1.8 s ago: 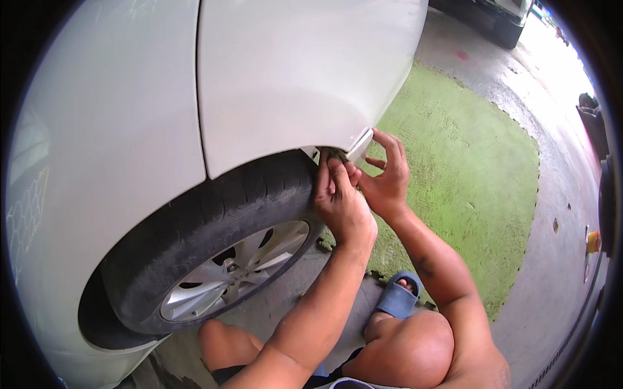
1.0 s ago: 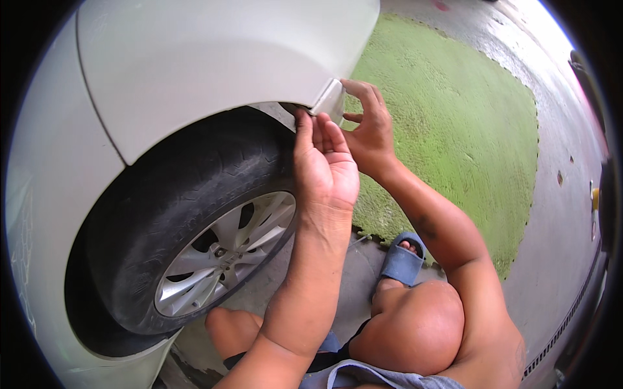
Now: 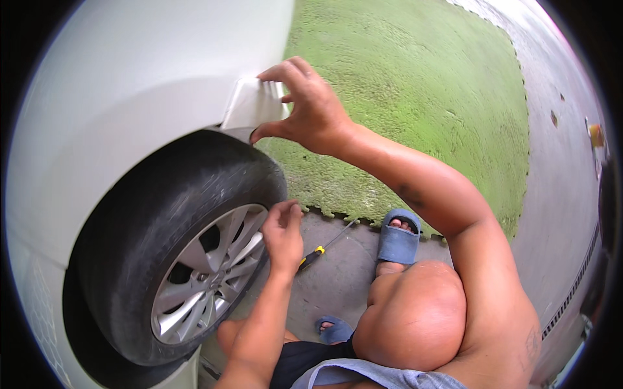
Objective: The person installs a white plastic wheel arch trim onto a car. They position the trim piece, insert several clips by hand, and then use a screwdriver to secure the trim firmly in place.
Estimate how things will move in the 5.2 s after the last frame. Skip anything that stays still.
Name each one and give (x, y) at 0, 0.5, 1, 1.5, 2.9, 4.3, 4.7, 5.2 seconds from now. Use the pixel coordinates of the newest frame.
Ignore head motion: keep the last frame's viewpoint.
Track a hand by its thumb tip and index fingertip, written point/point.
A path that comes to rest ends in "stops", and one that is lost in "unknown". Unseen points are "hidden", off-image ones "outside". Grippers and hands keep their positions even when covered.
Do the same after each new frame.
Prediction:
white plastic wheel arch trim: (253, 105) (236, 115) (226, 114) (240, 127) (243, 131) (249, 77) (252, 74) (285, 74)
small black fastener clip: hidden hidden hidden hidden hidden (448, 192) (452, 190) (406, 153)
left hand: (294, 204)/(294, 199) (307, 166)/(286, 168) (275, 119)/(270, 115) (268, 130)/(260, 131) (271, 140)/(256, 142) (287, 101)/(278, 99) (292, 102)/(281, 97) (299, 106)/(292, 103)
right hand: (258, 133)/(264, 77) (257, 137)/(250, 86) (252, 113)/(249, 70) (309, 101)/(308, 97) (295, 106)/(291, 94) (456, 188)/(458, 183) (450, 190)/(452, 186) (411, 152)/(405, 150)

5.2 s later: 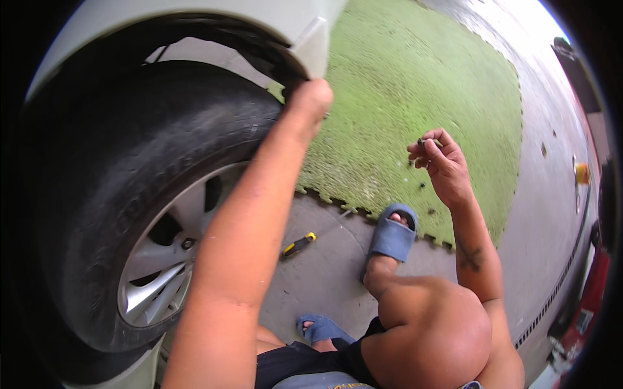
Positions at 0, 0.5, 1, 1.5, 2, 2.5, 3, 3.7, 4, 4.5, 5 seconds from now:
white plastic wheel arch trim: (313, 49) (326, 52) (330, 47) (332, 45) (333, 38) (336, 39) (320, 53) (322, 58) (311, 55) stops
small black fastener clip: (422, 143) (361, 92) (322, 93) (319, 74) (291, 63) (292, 54) (290, 60) hidden hidden hidden hidden
left hand: (321, 81)/(310, 80) (331, 84)/(324, 84) (340, 81)/(342, 77) (340, 89)/(337, 74) (315, 86)/(325, 63) (295, 83)/(320, 61) (277, 85)/(327, 81) (272, 94)/(316, 81) (263, 92)/(327, 79) (264, 92)/(332, 78) (270, 99)/(325, 78)
right hand: (427, 141)/(421, 139) (374, 84)/(365, 83) (323, 87)/(326, 94) (318, 78)/(317, 73) (287, 65)/(299, 65) (289, 54)/(302, 61) (293, 59)/(307, 61) (292, 60)/(302, 62) (272, 69)/(279, 66) (265, 71)/(271, 71) (268, 64)/(263, 68)

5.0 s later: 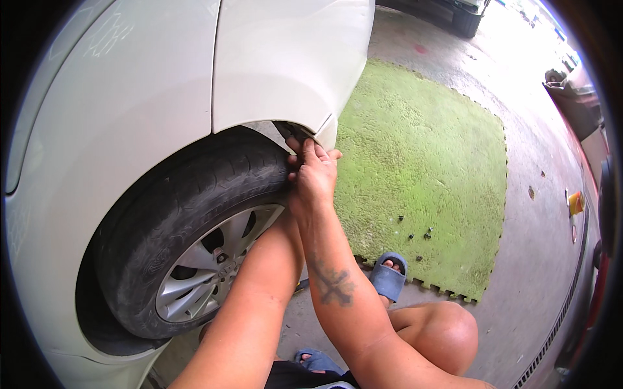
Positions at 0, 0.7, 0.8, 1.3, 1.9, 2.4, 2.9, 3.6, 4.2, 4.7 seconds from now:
white plastic wheel arch trim: (326, 132) (326, 132) (327, 133) (328, 132) (329, 133) (327, 133) (327, 132) (326, 132) (327, 130) (343, 134)
small black fastener clip: hidden hidden hidden hidden hidden hidden hidden hidden (320, 146) (354, 163)
left hand: (297, 162)/(336, 150) (300, 159)/(331, 147) (300, 160)/(324, 148) (305, 161)/(327, 148) (317, 152)/(330, 144) (315, 153)/(327, 143) (314, 155)/(327, 144) (312, 156)/(328, 144) (315, 162)/(331, 146) (352, 162)/(346, 161)
right hand: (300, 139)/(296, 140) (298, 141)/(295, 142) (295, 143)/(295, 144) (295, 141)/(298, 140) (301, 143)/(298, 148) (298, 140)/(294, 149) (296, 139)/(293, 146) (301, 138)/(292, 149) (329, 146)/(318, 145) (358, 163)/(355, 161)

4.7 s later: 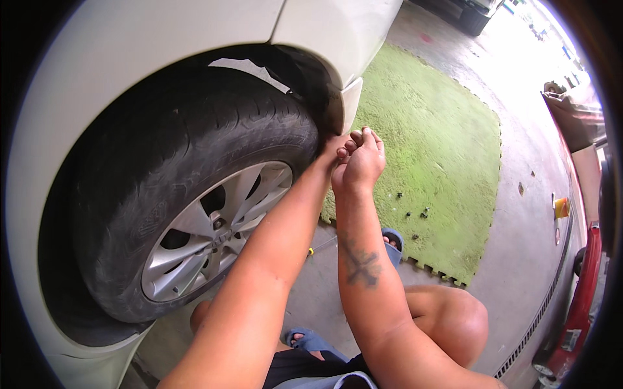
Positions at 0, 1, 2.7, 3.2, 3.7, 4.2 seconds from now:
small black fastener clip: (364, 129) hidden hidden (376, 125) (324, 149) (332, 121)
left hand: (356, 132)/(347, 131) (240, 131)/(227, 99) (357, 146)/(353, 144) (367, 120)/(372, 117) (323, 151)/(327, 149) (329, 122)/(330, 118)
right hand: (369, 130)/(365, 128) (522, 236)/(516, 232) (430, 204)/(428, 205) (381, 117)/(375, 118) (344, 136)/(361, 103) (335, 120)/(356, 89)

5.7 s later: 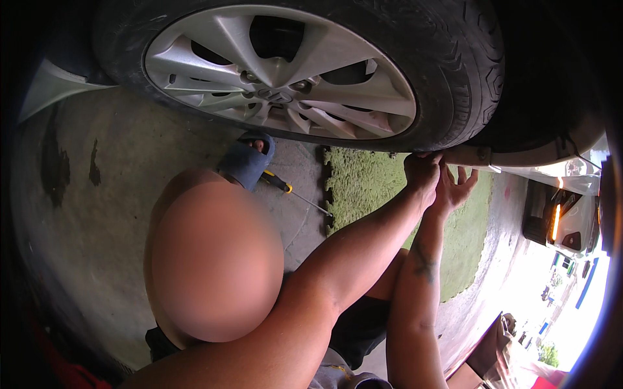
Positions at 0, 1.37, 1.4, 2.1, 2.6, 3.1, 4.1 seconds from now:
left hand: (442, 146)/(441, 145) (443, 137)/(444, 133) (444, 135)/(445, 131) (445, 138)/(445, 129) (439, 133)/(442, 129) (439, 131)/(436, 131) (447, 144)/(442, 136)
right hand: (441, 159)/(471, 164) (446, 172)/(470, 163) (448, 176)/(470, 164) (463, 228)/(467, 223) (461, 226)/(464, 221) (459, 222)/(461, 219) (451, 212)/(455, 206)

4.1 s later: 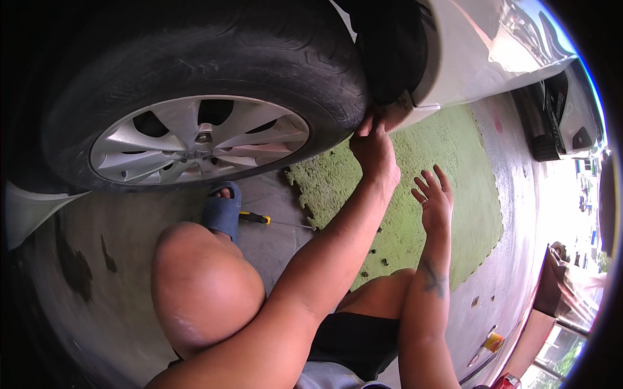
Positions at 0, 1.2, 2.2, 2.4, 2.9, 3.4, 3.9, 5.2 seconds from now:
white plastic wheel arch trim: (406, 114) (407, 112) (413, 110) (412, 111) (409, 111) (393, 119) stops
small black fastener clip: (364, 274) (364, 274) (364, 274) (364, 274) (364, 274) (364, 274) (364, 274) (379, 154)
left hand: (379, 111)/(376, 105) (382, 114)/(384, 114) (390, 116)/(389, 114) (388, 116)/(388, 116) (384, 127)/(381, 111) (363, 211)/(360, 209) (360, 276)/(366, 267) (392, 169)/(395, 167)
right hand: (429, 174)/(435, 167) (416, 162)/(420, 155) (419, 159)/(423, 151) (417, 161)/(422, 153) (420, 167)/(425, 159) (472, 206)/(470, 195) (490, 227)/(487, 214) (422, 167)/(408, 167)

